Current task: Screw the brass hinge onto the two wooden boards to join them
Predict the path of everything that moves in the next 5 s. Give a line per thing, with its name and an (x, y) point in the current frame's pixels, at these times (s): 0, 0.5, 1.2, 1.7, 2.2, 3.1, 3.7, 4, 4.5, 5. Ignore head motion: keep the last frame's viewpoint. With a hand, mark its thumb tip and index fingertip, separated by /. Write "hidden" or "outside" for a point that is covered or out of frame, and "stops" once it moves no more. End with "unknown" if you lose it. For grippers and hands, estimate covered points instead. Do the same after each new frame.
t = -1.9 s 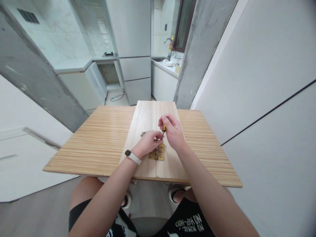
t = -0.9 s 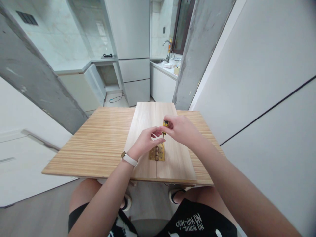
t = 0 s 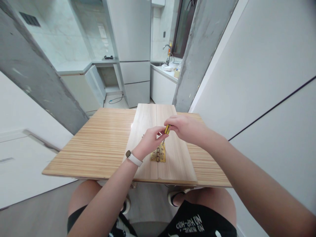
right hand: (171, 126)/(168, 132) (164, 127)/(174, 129) (167, 130)/(166, 129) (167, 127)/(172, 131) (162, 123)/(173, 127) (169, 130)/(165, 132) (168, 128)/(174, 132) (163, 127)/(174, 130) (162, 125)/(172, 129) unknown

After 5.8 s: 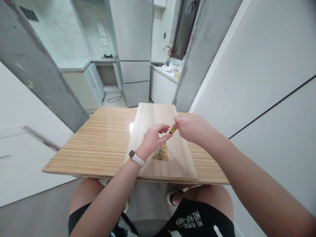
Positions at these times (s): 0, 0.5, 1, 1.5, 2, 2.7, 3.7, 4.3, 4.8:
yellow and black screwdriver: (172, 131) (171, 131) (170, 131) (169, 136) (169, 134) (170, 131) hidden (169, 131) (167, 137)
left hand: (172, 135)/(171, 129) (173, 134)/(174, 131) (170, 133)/(172, 134) (172, 133)/(173, 136) (167, 137)/(169, 133) (170, 136)/(170, 136) (167, 138)/(168, 137) (170, 137)/(169, 138) (171, 138)/(171, 138)
right hand: (175, 124)/(179, 127) (172, 126)/(177, 129) (166, 124)/(175, 128) (164, 116)/(173, 132) (167, 111)/(170, 128) (164, 114)/(167, 128) (162, 111)/(167, 128) (164, 111)/(167, 128) (159, 122)/(171, 133)

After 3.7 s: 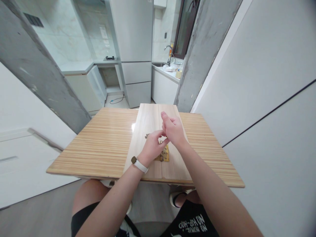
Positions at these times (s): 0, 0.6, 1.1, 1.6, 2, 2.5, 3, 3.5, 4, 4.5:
yellow and black screwdriver: hidden (170, 132) (168, 138) (167, 139) (168, 137) (169, 134) (168, 139) (168, 135) (169, 131) (168, 139)
right hand: (162, 111)/(168, 129) (164, 112)/(168, 129) (160, 123)/(172, 134) (161, 116)/(170, 132) (170, 115)/(171, 132) (161, 120)/(167, 134) (159, 117)/(171, 130) (168, 114)/(169, 130) (161, 116)/(165, 130) (161, 119)/(173, 132)

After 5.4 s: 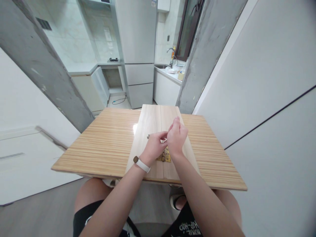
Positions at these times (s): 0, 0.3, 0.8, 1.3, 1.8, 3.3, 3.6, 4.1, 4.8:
left hand: (168, 142)/(174, 138) (171, 140)/(173, 141) (173, 140)/(173, 141) (173, 138)/(173, 141) (172, 139)/(173, 141) (172, 138)/(173, 140) (174, 138)/(172, 142) (176, 140)/(171, 143) (172, 139)/(173, 139)
right hand: (177, 117)/(172, 131) (167, 117)/(170, 132) (165, 125)/(175, 136) (167, 117)/(175, 132) (172, 114)/(172, 130) (164, 118)/(173, 131) (167, 116)/(175, 130) (173, 115)/(176, 131) (168, 115)/(172, 132)

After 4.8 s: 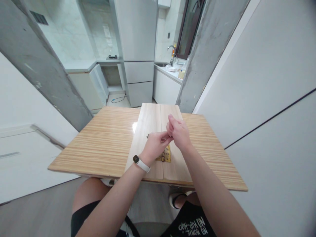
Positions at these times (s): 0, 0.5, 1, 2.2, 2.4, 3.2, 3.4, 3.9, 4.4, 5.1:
yellow and black screwdriver: (170, 142) (170, 141) hidden (174, 135) (173, 136) (170, 142) (169, 142) (172, 139) (182, 141) (192, 161)
left hand: (172, 140)/(174, 140) (173, 139)/(173, 140) (174, 137)/(176, 138) (173, 140)/(173, 143) (173, 139)/(172, 143) (173, 139)/(168, 144) (173, 139)/(168, 144) (145, 135)/(146, 133) (155, 134)/(155, 133) (152, 141)/(152, 140)
right hand: (169, 115)/(173, 132) (164, 122)/(175, 135) (170, 114)/(177, 129) (168, 119)/(170, 133) (165, 123)/(175, 136) (170, 115)/(175, 130) (170, 115)/(173, 130) (172, 117)/(176, 133) (193, 116)/(195, 137) (169, 161)/(170, 156)

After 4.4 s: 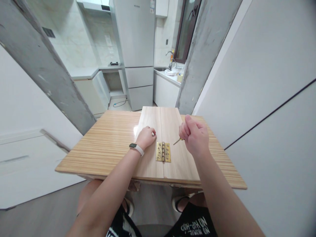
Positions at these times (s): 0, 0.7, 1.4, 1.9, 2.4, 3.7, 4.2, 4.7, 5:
yellow and black screwdriver: (179, 140) (190, 159) (200, 178) (200, 178) (200, 178) (161, 139) (158, 133) (161, 132) (160, 131)
small metal screw: hidden (150, 145) (149, 153) (158, 145) stops
left hand: (155, 135)/(155, 134) (152, 142)/(152, 141) (150, 150)/(151, 150) (156, 146)/(159, 146) stops
right hand: (187, 116)/(190, 135) (168, 159)/(169, 155) (165, 161)/(164, 153) (165, 161)/(164, 154) (165, 161)/(164, 153) (165, 116)/(167, 132) (157, 125)/(154, 127) (154, 126)/(161, 126) (155, 128)/(155, 124)

